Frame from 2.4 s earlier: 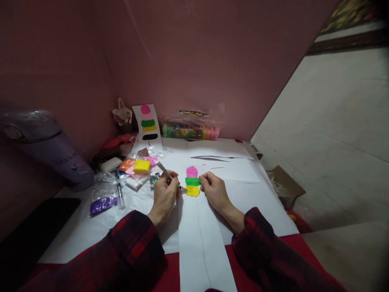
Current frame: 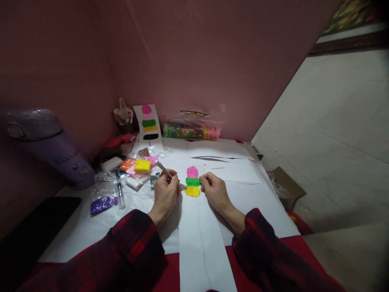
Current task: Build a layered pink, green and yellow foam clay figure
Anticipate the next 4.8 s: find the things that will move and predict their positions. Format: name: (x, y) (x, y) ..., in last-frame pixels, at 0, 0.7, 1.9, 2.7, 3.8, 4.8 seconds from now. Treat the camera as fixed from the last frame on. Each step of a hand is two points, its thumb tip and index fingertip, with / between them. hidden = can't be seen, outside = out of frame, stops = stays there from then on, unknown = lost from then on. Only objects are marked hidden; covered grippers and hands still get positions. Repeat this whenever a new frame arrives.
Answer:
metal fork: (170, 176) (170, 175) (171, 175) (170, 176) (182, 185) (213, 176)
left hand: (178, 175)/(177, 176) (179, 173)/(177, 174) (179, 175)/(178, 175) (179, 174)/(177, 174) (192, 184)/(194, 187) (214, 226)/(214, 212)
right hand: (201, 176)/(201, 184) (201, 177)/(200, 184) (201, 177)/(201, 184) (203, 173)/(203, 178) (191, 190)/(188, 190) (203, 181)/(205, 183)

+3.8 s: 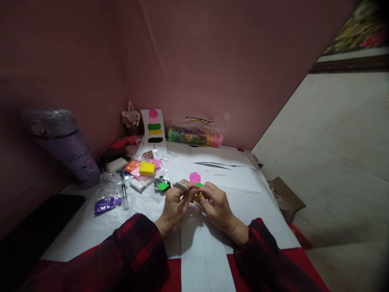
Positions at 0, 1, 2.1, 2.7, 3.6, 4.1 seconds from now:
metal fork: (187, 189) (216, 182) (217, 180) (216, 181) (220, 178) (214, 180)
left hand: (198, 189)/(199, 192) (216, 233)/(216, 218) (219, 235)/(214, 224) stops
right hand: (196, 194)/(192, 195) (207, 186)/(208, 188) (208, 188)/(211, 188) (205, 186)/(207, 188) (210, 186)/(214, 186) (203, 185)/(206, 187)

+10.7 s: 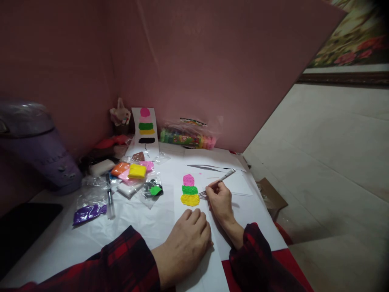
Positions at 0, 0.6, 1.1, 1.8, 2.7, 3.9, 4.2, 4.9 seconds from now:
metal fork: (217, 182) (214, 183) (217, 182) (213, 191) (214, 189) (215, 189) stops
right hand: (208, 186)/(209, 188) (206, 190)/(206, 191) (208, 188)/(209, 189) (201, 195)/(203, 197) (204, 195)/(204, 197) (206, 195)/(206, 197) (209, 196)/(209, 196) (209, 193)/(209, 194)

